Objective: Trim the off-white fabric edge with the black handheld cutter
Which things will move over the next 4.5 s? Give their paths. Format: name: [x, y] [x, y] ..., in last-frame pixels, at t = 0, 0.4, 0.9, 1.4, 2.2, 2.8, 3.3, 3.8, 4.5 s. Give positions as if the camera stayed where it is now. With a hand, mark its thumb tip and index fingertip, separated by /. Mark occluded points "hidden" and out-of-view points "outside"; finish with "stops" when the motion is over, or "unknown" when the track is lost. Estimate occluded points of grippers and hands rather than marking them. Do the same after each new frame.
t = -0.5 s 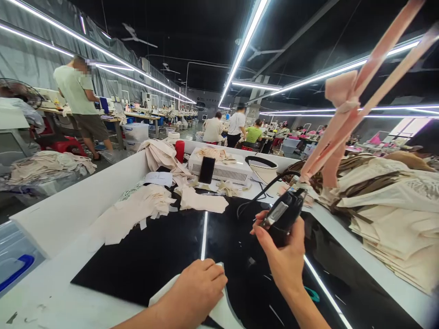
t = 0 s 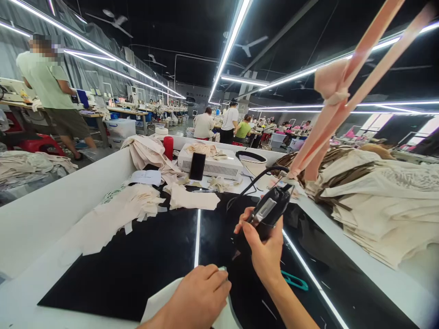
off-white fabric piece: [223, 318] [195, 310] [193, 309] [191, 311] [191, 313] stops
black handheld cutter: [268, 213] [267, 219] [260, 217] [259, 220] [257, 220] [256, 220] [257, 220] [255, 220] [253, 222]
left hand: [224, 294]/[227, 284] [223, 293]/[227, 284] [222, 293]/[226, 281] [221, 294]/[227, 283] [214, 297]/[223, 284] [217, 302]/[222, 283] [217, 300]/[222, 282] [214, 299]/[222, 282] [212, 298]/[222, 281]
right hand: [242, 219]/[255, 208] [250, 221]/[256, 204] [248, 222]/[248, 208] [246, 226]/[248, 208] [242, 228]/[245, 211] [242, 226]/[246, 211] [244, 226]/[247, 211] [241, 226]/[246, 212] [237, 227]/[241, 212]

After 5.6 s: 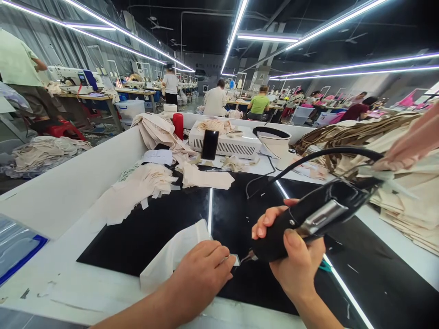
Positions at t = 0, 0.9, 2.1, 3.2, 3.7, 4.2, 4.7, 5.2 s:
black handheld cutter: [312, 219] [314, 219] [311, 219] [313, 222] [319, 224] [320, 224] [309, 219] [309, 220]
left hand: [226, 274]/[235, 260] [229, 279]/[236, 267] [221, 279]/[234, 271] [224, 273]/[238, 263] [217, 274]/[226, 267] [213, 277]/[227, 271] [224, 283]/[236, 274] [225, 281]/[238, 274]

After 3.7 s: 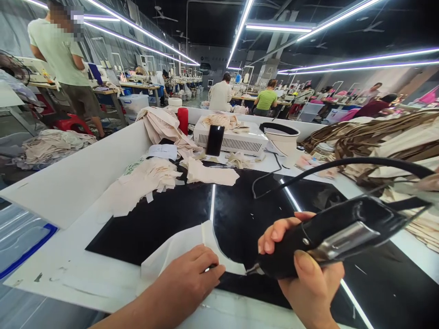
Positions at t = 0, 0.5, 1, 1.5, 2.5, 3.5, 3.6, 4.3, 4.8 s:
off-white fabric piece: [182, 251] [181, 254] [184, 257] [184, 257] [180, 252] [177, 254] [177, 254] [177, 251] [209, 251]
black handheld cutter: [331, 238] [333, 238] [319, 231] [320, 232] [325, 236] [327, 234] [327, 234] [330, 240] [322, 220]
left hand: [214, 278]/[225, 271] [211, 280]/[225, 276] [222, 287]/[235, 279] [223, 285]/[237, 280] [214, 279]/[230, 274] [215, 282]/[227, 277] [214, 281]/[227, 277] [212, 278]/[226, 275] [195, 258]/[210, 254]
right hand: [291, 245]/[291, 218] [293, 244]/[294, 217] [284, 240]/[285, 215] [282, 240]/[284, 215] [288, 245]/[287, 217] [289, 242]/[290, 216] [288, 241]/[290, 216] [288, 249]/[289, 220] [287, 223]/[292, 203]

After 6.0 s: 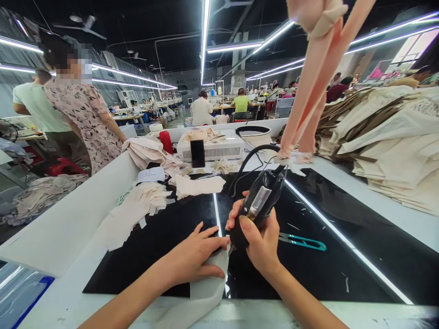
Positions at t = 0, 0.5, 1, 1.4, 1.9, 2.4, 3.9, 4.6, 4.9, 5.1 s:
off-white fabric piece: [206, 289] [204, 293] [205, 295] [206, 298] [211, 292] [206, 298] [206, 294] stops
black handheld cutter: [257, 205] [255, 206] [257, 208] [259, 213] [259, 219] [266, 214] [251, 201] [228, 200] stops
left hand: [225, 281]/[229, 253] [223, 283]/[226, 259] [223, 282]/[227, 257] [225, 283]/[230, 255] [225, 277]/[228, 251] [204, 285]/[212, 283] [198, 270]/[207, 259] stops
right hand: [238, 216]/[243, 199] [235, 216]/[241, 200] [235, 219]/[241, 202] [236, 225]/[241, 204] [238, 228]/[242, 209] [244, 225]/[248, 206] [228, 212]/[236, 196] [208, 210]/[217, 197] stops

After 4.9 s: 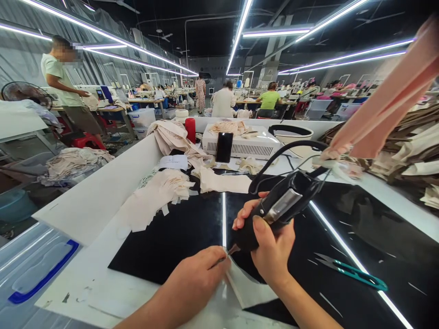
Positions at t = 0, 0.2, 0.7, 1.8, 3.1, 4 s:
off-white fabric piece: [225, 297] [225, 298] [225, 298] [231, 305] [231, 311] [231, 313]
black handheld cutter: [277, 207] [279, 209] [287, 213] [369, 255] [297, 225] [302, 229]
left hand: [220, 271]/[231, 263] [219, 270]/[231, 262] [219, 270]/[231, 266] [222, 282]/[237, 275] [227, 291]/[240, 282] [223, 287]/[240, 281]
right hand: [251, 214]/[256, 201] [254, 213]/[259, 200] [260, 222]/[264, 205] [322, 260]/[320, 234] [270, 231]/[273, 212] [271, 234]/[274, 215]

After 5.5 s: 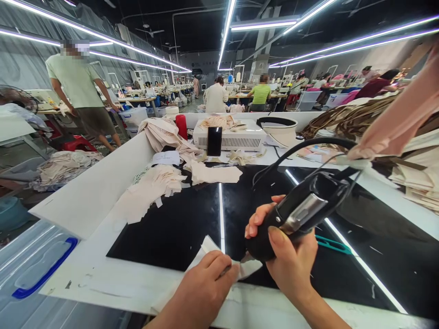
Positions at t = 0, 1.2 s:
black handheld cutter: [298, 214] [275, 208]
right hand: [265, 223]/[270, 202] [250, 216]/[255, 200]

